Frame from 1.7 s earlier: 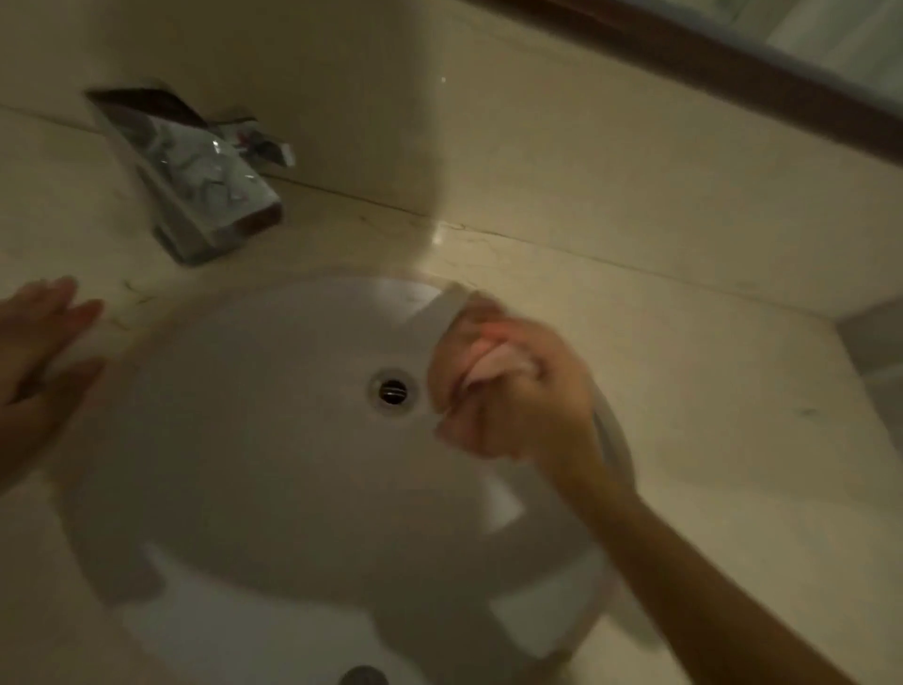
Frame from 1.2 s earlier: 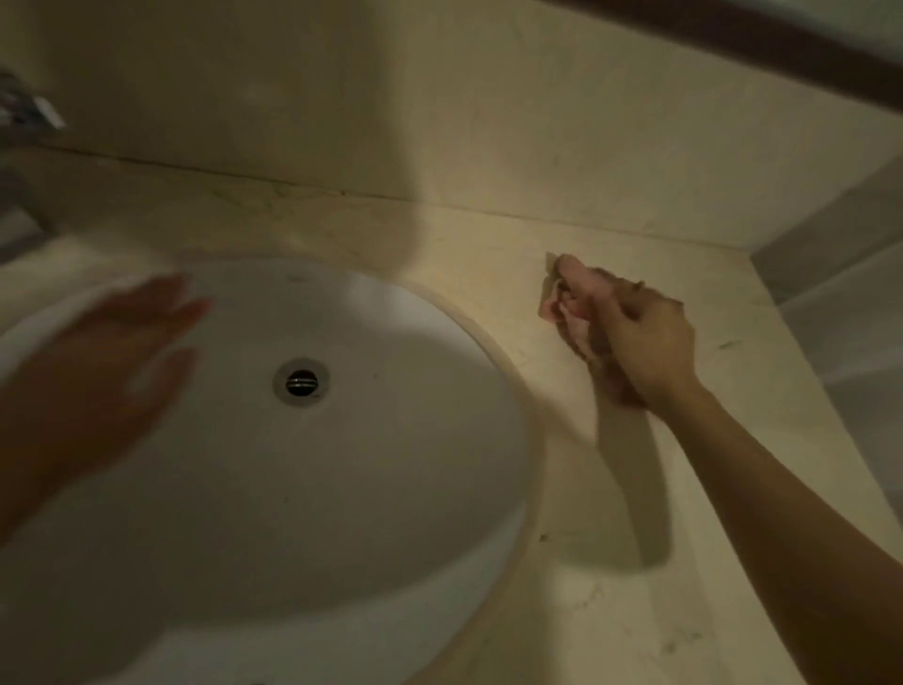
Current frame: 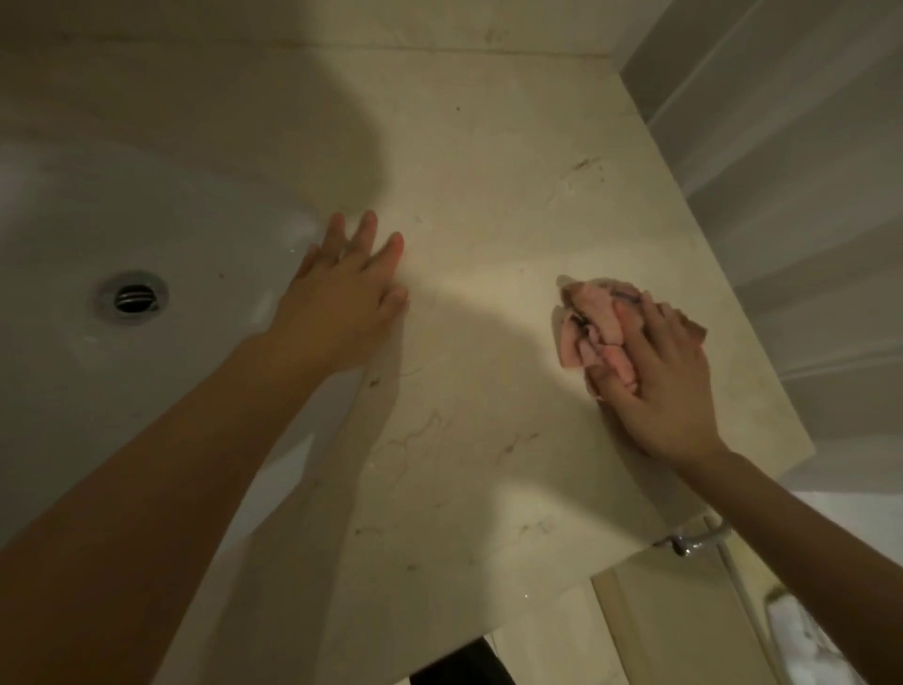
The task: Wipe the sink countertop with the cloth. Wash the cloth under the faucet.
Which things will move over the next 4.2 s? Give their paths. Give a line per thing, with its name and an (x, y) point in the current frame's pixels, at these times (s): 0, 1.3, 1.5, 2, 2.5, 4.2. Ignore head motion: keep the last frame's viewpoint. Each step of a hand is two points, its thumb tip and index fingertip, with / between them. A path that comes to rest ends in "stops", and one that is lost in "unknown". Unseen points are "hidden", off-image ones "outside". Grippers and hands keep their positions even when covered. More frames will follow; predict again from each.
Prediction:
pink cloth: (604, 331) (171, 315) outside outside outside outside
left hand: (399, 282)/(395, 228) (40, 224)/(135, 251) outside outside outside outside
right hand: (594, 359)/(614, 302) (130, 186)/(22, 271) outside outside outside outside

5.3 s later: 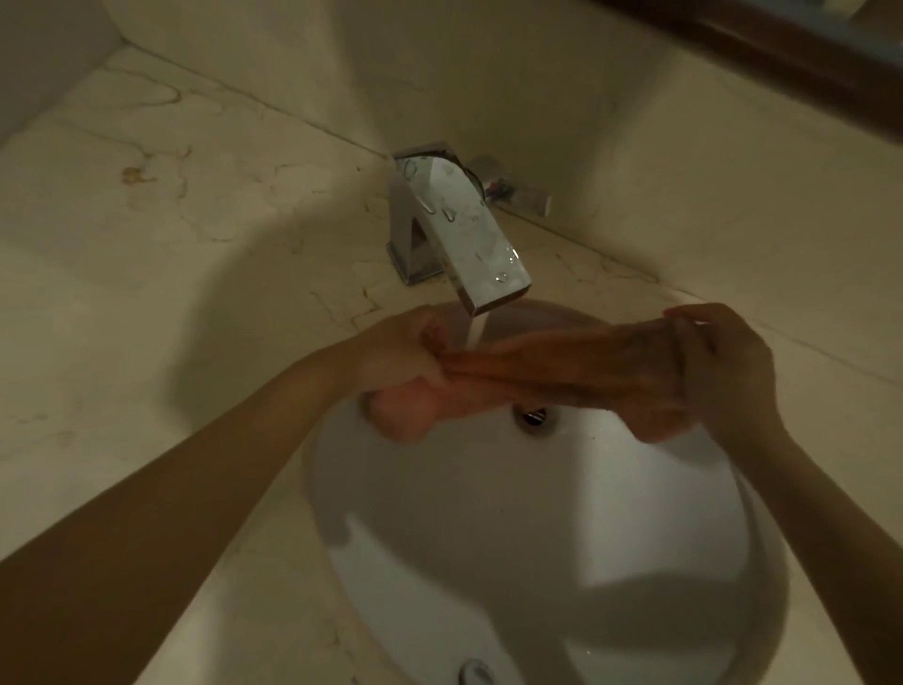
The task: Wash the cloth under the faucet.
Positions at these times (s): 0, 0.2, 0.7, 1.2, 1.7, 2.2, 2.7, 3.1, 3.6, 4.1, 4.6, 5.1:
pink cloth: (543, 370) (548, 392) (496, 376) (513, 385) (473, 382) (468, 357) (488, 370) (487, 403) (498, 414) (476, 388) (498, 396) (486, 381)
left hand: (455, 386)/(460, 349) (470, 368)/(484, 337) (518, 426)/(499, 382) (504, 356)/(510, 335) (484, 398)/(496, 342) (491, 376)/(482, 345) (502, 327)/(510, 353) (469, 330)/(501, 328) (482, 331)/(500, 323) (490, 331)/(491, 321) (484, 362)/(501, 319) (494, 428)/(494, 394)
right hand: (686, 317)/(666, 309) (581, 361)/(582, 397) (513, 321)/(497, 319) (566, 394)/(568, 344) (470, 383)/(484, 368) (470, 352)/(455, 309) (490, 363)/(482, 345) (500, 355)/(458, 343) (525, 336)/(459, 376) (452, 411)/(457, 382) (513, 377)/(500, 370) (523, 320)/(503, 297)

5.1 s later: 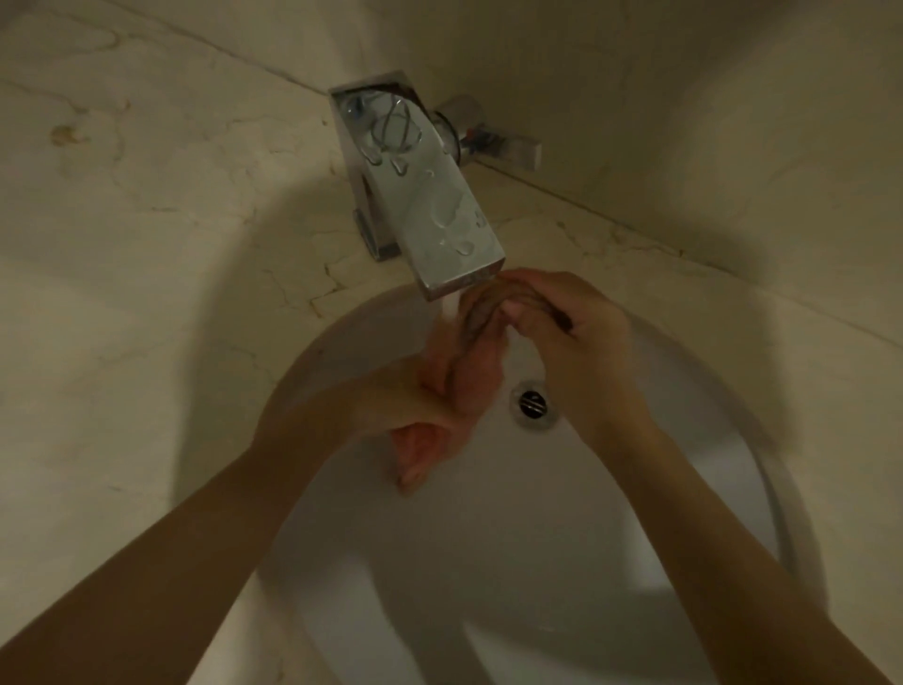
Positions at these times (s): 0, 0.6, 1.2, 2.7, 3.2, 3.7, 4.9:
pink cloth: (466, 374) (503, 319) (456, 375) (463, 370) (469, 389) (454, 359) (461, 355)
chrome faucet handle: (511, 150) (511, 150) (511, 150) (511, 150) (511, 150) (511, 150) (495, 161)
left hand: (476, 430)/(482, 387) (475, 385)/(485, 336) (454, 321)/(489, 310) unknown
right hand: (508, 301)/(482, 273) (562, 280)/(551, 278) (478, 328)/(438, 317) (420, 388)/(445, 373) (476, 356)/(437, 365) (461, 319)/(473, 288) (547, 247)/(506, 164)

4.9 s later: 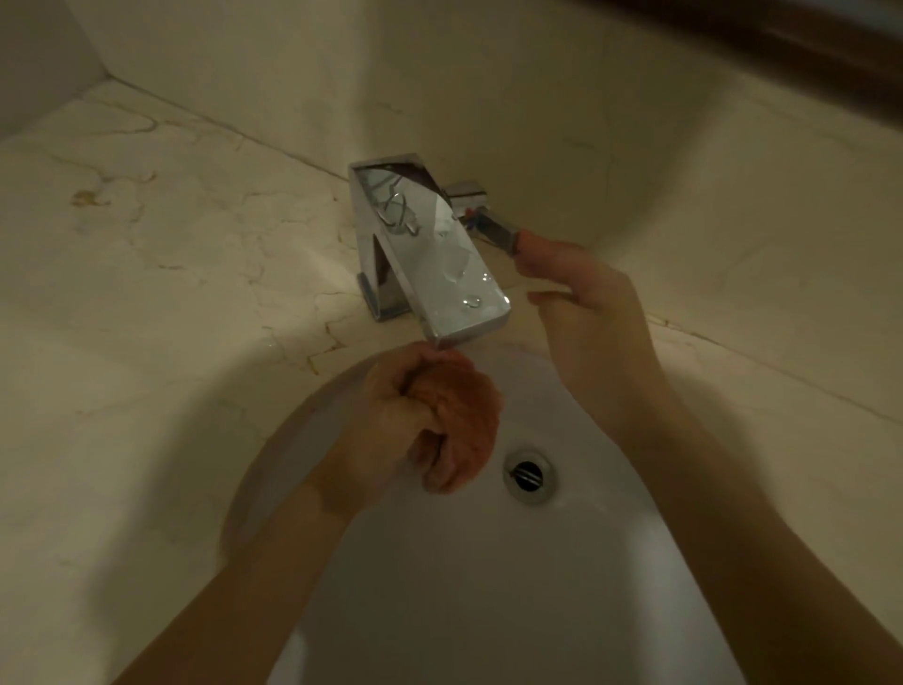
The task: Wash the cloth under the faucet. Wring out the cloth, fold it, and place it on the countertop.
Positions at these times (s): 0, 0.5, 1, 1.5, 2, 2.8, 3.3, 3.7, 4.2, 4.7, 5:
pink cloth: (457, 415) (497, 486) (509, 533) (494, 514) (540, 546) (528, 563) (605, 650) (681, 650) outside outside (704, 608)
left hand: (449, 422)/(464, 374) (483, 414)/(504, 393) (522, 456)/(514, 430) (490, 457)/(489, 461) (485, 420)/(532, 396) (538, 472)/(545, 489) (665, 511)/(614, 531) (666, 679)/(662, 551) (624, 562)/outside (870, 548)/(863, 548) outside
right hand: (542, 309)/(504, 234) (470, 538)/(452, 477) (484, 611)/(466, 590) (455, 532)/(471, 511) (541, 509)/(466, 579) (487, 570)/(493, 597) (625, 561)/(618, 574) (758, 575)/(766, 644) (787, 645)/(714, 616) outside (756, 559)/(645, 586)

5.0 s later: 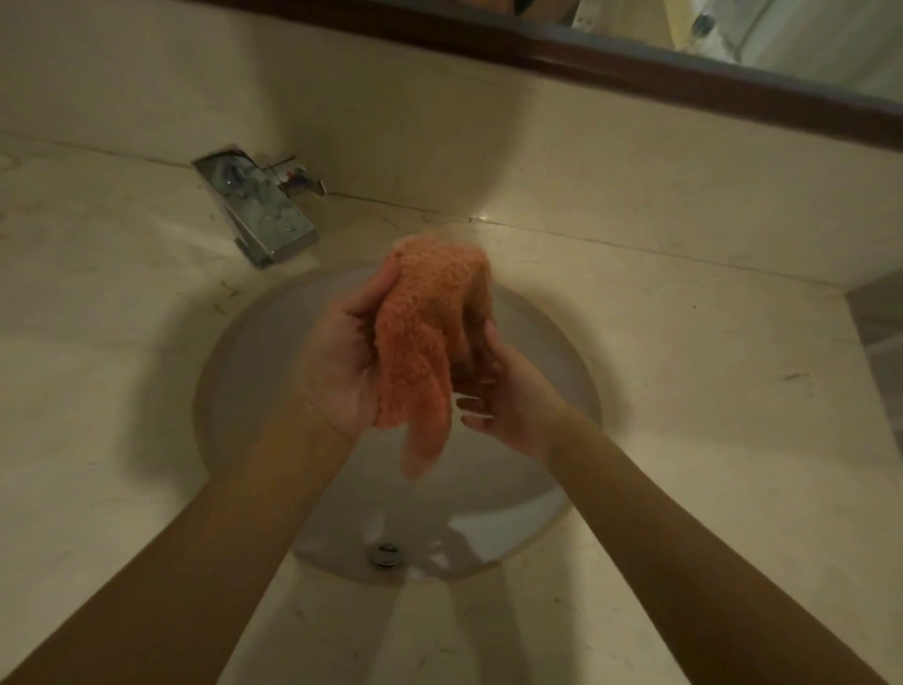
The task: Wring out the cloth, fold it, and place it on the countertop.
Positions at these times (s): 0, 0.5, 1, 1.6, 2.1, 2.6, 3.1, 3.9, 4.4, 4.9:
pink cloth: (427, 339) (380, 344) (438, 368) (413, 322) (405, 335) (447, 356) (592, 374) (871, 447) (888, 396) outside
left hand: (419, 264)/(480, 292) (352, 229)/(368, 242) (417, 375)/(451, 397) (277, 286)/(304, 271) (271, 316)/(282, 236) (295, 217)/(281, 209) (395, 281)/(390, 274) (868, 419)/(867, 375) outside/(844, 361) outside
right hand: (476, 323)/(439, 361) (432, 343)/(412, 327) (494, 277)/(447, 284) (556, 287)/(535, 290) (569, 320)/(582, 289) (654, 366)/(682, 344) (794, 359)/(814, 392) (852, 406)/(851, 383) outside (900, 396)/outside

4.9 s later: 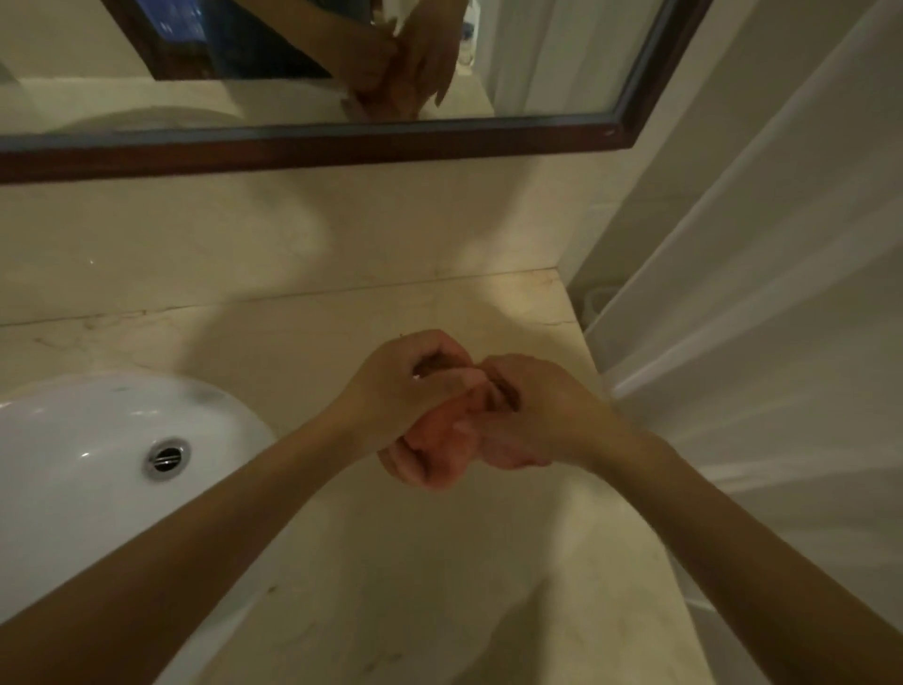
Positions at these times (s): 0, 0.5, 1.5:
pink cloth: (451, 431) (475, 406) (517, 319)
left hand: (476, 376)/(472, 369) (433, 423)/(435, 390) (477, 299)/(476, 266)
right hand: (449, 421)/(469, 407) (483, 336)/(488, 348) (556, 299)/(561, 297)

